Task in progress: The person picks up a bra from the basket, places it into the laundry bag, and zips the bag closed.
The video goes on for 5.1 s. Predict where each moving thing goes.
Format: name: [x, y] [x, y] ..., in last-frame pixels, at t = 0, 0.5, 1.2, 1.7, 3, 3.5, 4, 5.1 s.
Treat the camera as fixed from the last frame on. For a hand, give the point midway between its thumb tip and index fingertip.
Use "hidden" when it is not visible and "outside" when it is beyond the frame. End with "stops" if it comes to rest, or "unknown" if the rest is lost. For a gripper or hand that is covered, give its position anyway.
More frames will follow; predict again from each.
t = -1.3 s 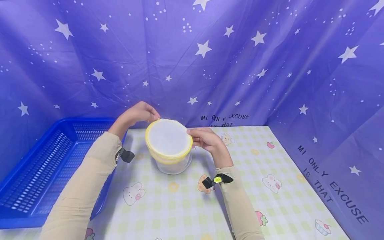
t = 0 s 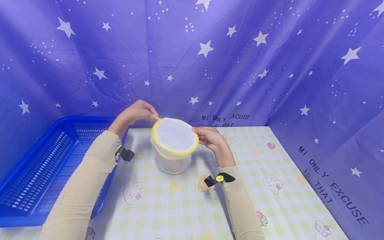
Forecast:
right hand: [197, 131] [192, 132] [196, 131] [198, 130] [192, 132] stops

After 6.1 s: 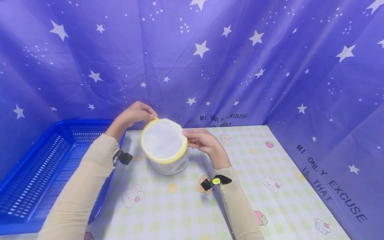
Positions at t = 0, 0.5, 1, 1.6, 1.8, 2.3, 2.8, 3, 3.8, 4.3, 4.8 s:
right hand: [187, 134] [187, 134] [188, 133] [187, 134] [188, 133] [187, 133] [188, 133] [189, 133] [190, 133] [194, 130] [193, 131]

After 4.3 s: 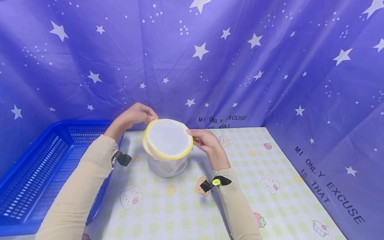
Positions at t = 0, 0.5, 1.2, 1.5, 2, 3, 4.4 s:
right hand: [193, 132] [192, 132] [188, 133] [187, 134] [186, 136] [191, 134] [186, 140]

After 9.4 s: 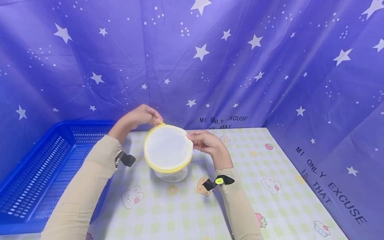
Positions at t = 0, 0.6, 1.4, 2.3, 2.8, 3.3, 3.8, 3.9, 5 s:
right hand: [191, 136] [192, 137] [188, 136] [192, 134] [196, 132] [193, 132] [189, 129] [188, 129] [190, 126]

